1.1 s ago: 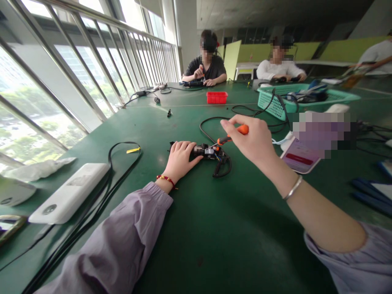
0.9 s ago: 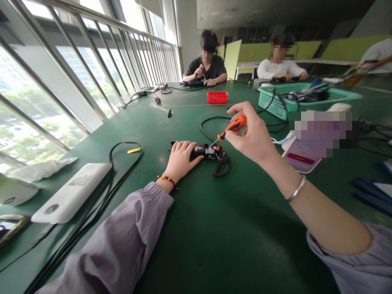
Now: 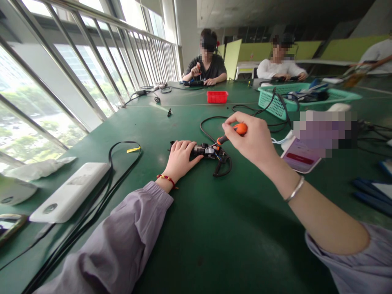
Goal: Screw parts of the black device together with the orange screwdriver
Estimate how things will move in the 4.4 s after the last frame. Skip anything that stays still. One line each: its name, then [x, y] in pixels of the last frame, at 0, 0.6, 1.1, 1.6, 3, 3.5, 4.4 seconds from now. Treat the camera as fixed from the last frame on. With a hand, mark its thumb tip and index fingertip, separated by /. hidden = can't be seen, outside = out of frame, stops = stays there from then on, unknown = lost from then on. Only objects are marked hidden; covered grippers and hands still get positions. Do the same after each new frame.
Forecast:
orange screwdriver: [230, 135] [231, 137] [230, 133] [227, 127] [226, 125] [230, 134] [232, 134]
right hand: [224, 126]/[227, 128] [223, 126]/[227, 121] [220, 132]/[224, 120] [220, 132]/[227, 108] [220, 132]/[225, 112] [218, 129]/[226, 119] [225, 128]/[225, 122]

